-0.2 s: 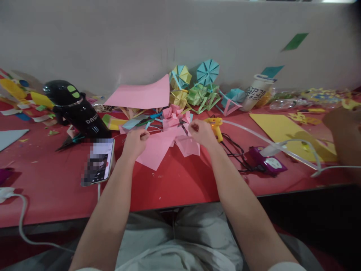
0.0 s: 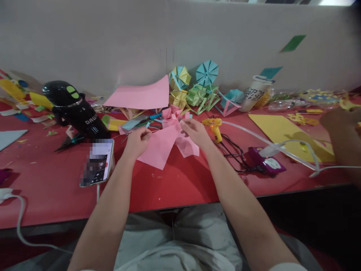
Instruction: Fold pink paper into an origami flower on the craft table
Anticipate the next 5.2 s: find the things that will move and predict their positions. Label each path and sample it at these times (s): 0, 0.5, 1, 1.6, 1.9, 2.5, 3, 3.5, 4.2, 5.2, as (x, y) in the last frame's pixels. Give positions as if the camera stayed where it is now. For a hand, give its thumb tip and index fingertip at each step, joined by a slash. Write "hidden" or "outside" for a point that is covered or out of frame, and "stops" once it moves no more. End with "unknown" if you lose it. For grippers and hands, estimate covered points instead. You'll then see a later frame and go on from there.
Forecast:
pink paper sheet: (161, 147) (163, 148) (159, 156) (175, 138) (180, 123) (159, 135) (163, 134) (169, 134) (174, 141) (163, 141)
left hand: (149, 135)/(151, 136) (155, 137)/(157, 137) (158, 136)/(159, 137) (152, 138)/(153, 139) (150, 135)/(150, 138) (150, 131)/(148, 126) (155, 131)/(153, 124) (153, 130)/(151, 128) (151, 136)/(154, 134) (160, 139)/(157, 137)
right hand: (182, 121)/(181, 124) (171, 132)/(175, 138) (167, 135)/(162, 136) (185, 119)/(182, 123) (200, 110)/(197, 118) (179, 142)/(174, 142) (173, 128)/(173, 131) (176, 130)/(176, 130) (180, 132)/(177, 130) (175, 138)/(176, 139)

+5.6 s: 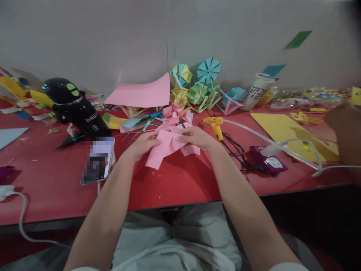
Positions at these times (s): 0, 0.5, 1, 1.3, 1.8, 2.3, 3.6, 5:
pink paper sheet: (165, 146) (165, 153) (164, 152) (165, 152) (165, 152) (165, 151) (168, 132) (163, 146)
left hand: (163, 142)/(165, 137) (167, 144)/(168, 142) (167, 140)/(166, 136) (167, 141)/(166, 136) (168, 141)/(165, 136) (168, 140)/(164, 135) (161, 132)/(162, 128) (159, 132)/(159, 129)
right hand: (176, 140)/(176, 140) (174, 145)/(174, 147) (173, 142)/(175, 146) (172, 142)/(174, 146) (172, 142)/(175, 145) (172, 141)/(177, 146) (175, 130)/(169, 130) (170, 138)/(169, 136)

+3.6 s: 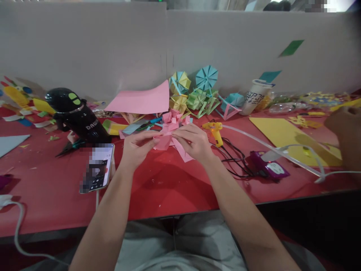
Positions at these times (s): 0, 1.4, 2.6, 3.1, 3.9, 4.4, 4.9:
pink paper sheet: (168, 139) (163, 153) (165, 154) (168, 155) (166, 144) (169, 140) (172, 137)
left hand: (161, 139)/(161, 134) (159, 139)/(159, 136) (162, 139)/(162, 138) (163, 136)/(162, 139) (164, 137)/(159, 146) (161, 139)/(162, 141) (157, 139)/(159, 140)
right hand: (175, 136)/(169, 137) (169, 145)/(169, 142) (171, 143)/(173, 145) (172, 141)/(175, 144) (178, 134)/(179, 137) (181, 131)/(181, 134) (184, 129)/(184, 132)

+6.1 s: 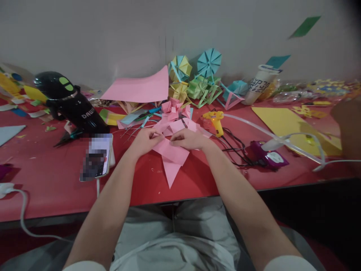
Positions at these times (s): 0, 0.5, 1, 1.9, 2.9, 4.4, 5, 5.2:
pink paper sheet: (171, 157) (165, 151) (164, 141) (168, 141) (162, 129) (166, 145) stops
left hand: (165, 137)/(164, 139) (154, 130)/(155, 131) (147, 125)/(148, 127) (158, 133)/(157, 134) (160, 129)/(156, 117) (158, 139)/(163, 132) stops
right hand: (170, 144)/(171, 146) (171, 138)/(175, 142) (174, 128)/(174, 131) (170, 131)/(168, 133) (171, 130)/(172, 125) (175, 131)/(176, 137) (174, 134)/(175, 135) (173, 134)/(174, 136)

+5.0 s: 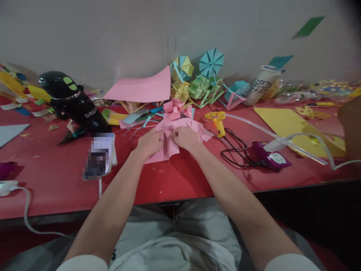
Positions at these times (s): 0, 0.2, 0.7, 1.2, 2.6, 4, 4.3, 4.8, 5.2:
pink paper sheet: (166, 145) (166, 146) (168, 145) (167, 145) (167, 141) (167, 137) stops
left hand: (160, 139)/(165, 133) (160, 139)/(165, 134) (161, 139)/(164, 133) (161, 139)/(165, 135) (160, 137)/(162, 141) (160, 139)/(160, 142) (162, 140)/(160, 145) stops
right hand: (175, 134)/(176, 135) (175, 134)/(175, 136) (177, 134)/(179, 139) (176, 135)/(178, 140) (177, 139)/(181, 142) stops

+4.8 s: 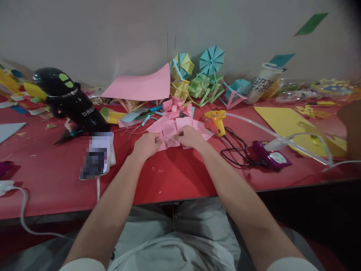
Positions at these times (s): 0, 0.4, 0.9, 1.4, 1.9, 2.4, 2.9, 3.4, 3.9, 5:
pink paper sheet: (167, 133) (167, 133) (167, 133) (168, 132) (168, 132) (169, 130) (170, 129) (172, 124) (172, 125) (164, 127)
left hand: (161, 141)/(159, 145) (161, 141)/(159, 145) (162, 142)/(159, 145) (161, 143)/(157, 145) (160, 146)/(158, 145) (166, 149)/(161, 144) (161, 138)/(157, 144) (173, 136)/(175, 129) (174, 140)/(171, 120) (158, 126)/(155, 125)
right hand: (176, 137)/(181, 141) (176, 138)/(181, 141) (172, 136)/(184, 140) (177, 141)/(186, 144) (177, 143)/(184, 146) (180, 141)/(186, 144) (181, 134)/(184, 132) (169, 123)/(170, 131) (173, 118)/(178, 127) (174, 125)/(174, 125)

